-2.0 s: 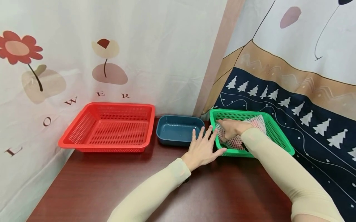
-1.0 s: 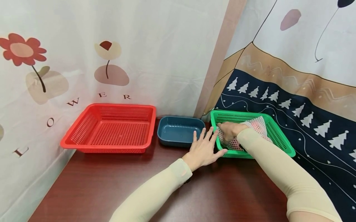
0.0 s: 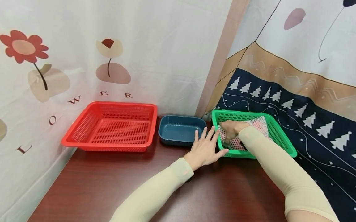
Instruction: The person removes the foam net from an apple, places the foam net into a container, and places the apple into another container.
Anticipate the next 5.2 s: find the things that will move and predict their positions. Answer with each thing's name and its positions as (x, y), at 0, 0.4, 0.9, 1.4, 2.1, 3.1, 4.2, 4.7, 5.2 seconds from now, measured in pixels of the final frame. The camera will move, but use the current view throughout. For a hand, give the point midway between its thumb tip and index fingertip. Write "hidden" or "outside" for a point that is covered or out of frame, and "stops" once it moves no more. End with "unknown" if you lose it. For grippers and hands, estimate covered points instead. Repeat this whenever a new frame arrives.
red and yellow apple: (225, 134) (224, 132) (224, 129) (225, 126) (227, 126) (227, 127) (220, 129) (213, 133) (208, 140)
white foam net: (224, 133) (223, 131) (223, 128) (224, 126) (226, 126) (226, 127) (219, 128) (212, 133) (207, 140)
right hand: (218, 134) (218, 132) (218, 127) (219, 125) (220, 124) (220, 124) (213, 128) (207, 133) (201, 140)

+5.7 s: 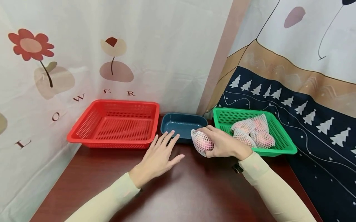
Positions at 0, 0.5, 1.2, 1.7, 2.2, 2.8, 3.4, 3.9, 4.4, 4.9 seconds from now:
red and yellow apple: (204, 142) (200, 147) (193, 155) (190, 159) (189, 160) (189, 160) (189, 159) (188, 156) (189, 157) (184, 157)
white foam net: (202, 142) (198, 147) (191, 155) (189, 159) (188, 160) (188, 160) (188, 159) (187, 156) stops
left hand: (176, 146) (173, 150) (171, 154) (171, 156) (171, 156) (172, 156) (171, 156) (173, 154) (177, 156) (178, 158)
right hand: (196, 142) (191, 147) (185, 156) (182, 159) (183, 160) (183, 161) (183, 160) (182, 156) (183, 158) (179, 155)

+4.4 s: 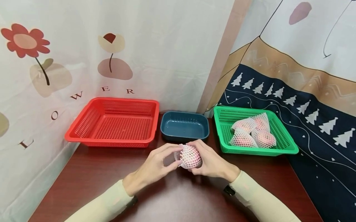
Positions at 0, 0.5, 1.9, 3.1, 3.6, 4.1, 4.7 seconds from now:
red and yellow apple: (190, 157) (184, 157) (178, 156) (172, 151) (171, 150) (169, 149) (168, 151)
white foam net: (189, 157) (188, 156) (186, 155) (188, 154) (189, 153) (191, 151) (195, 146)
left hand: (177, 156) (178, 158) (179, 159) (174, 153) (172, 152) (170, 152) (169, 153)
right hand: (183, 158) (180, 155) (178, 154) (183, 156) (186, 149) (189, 146) (192, 141)

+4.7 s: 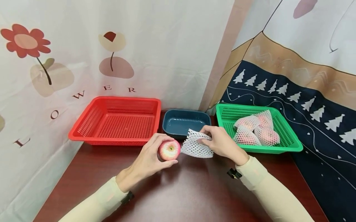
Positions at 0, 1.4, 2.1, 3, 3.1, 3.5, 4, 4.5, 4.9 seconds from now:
red and yellow apple: (170, 150) (172, 146) (171, 147) (171, 146) (170, 146) (170, 142) (167, 139) (163, 135) (160, 130)
white foam net: (196, 145) (188, 118) (186, 123) (184, 127) (184, 127) (187, 128) stops
left hand: (171, 152) (173, 146) (171, 148) (171, 147) (171, 147) (170, 143) (168, 139) (164, 135) (160, 130)
right hand: (194, 140) (185, 113) (181, 122) (182, 131) (183, 130) (185, 127) stops

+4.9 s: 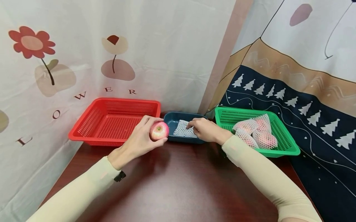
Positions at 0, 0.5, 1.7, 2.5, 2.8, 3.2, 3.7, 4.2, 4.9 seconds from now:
red and yellow apple: (159, 131) (155, 125) (149, 113) (147, 109) (147, 109) (147, 109) (148, 111) (148, 113) (147, 118)
left hand: (159, 131) (155, 124) (148, 113) (144, 109) (145, 109) (145, 108) (145, 109) (145, 112) (144, 116)
right hand: (185, 129) (185, 129) (200, 126) (208, 124) (212, 124) (216, 123) (221, 122) (225, 121) (228, 121)

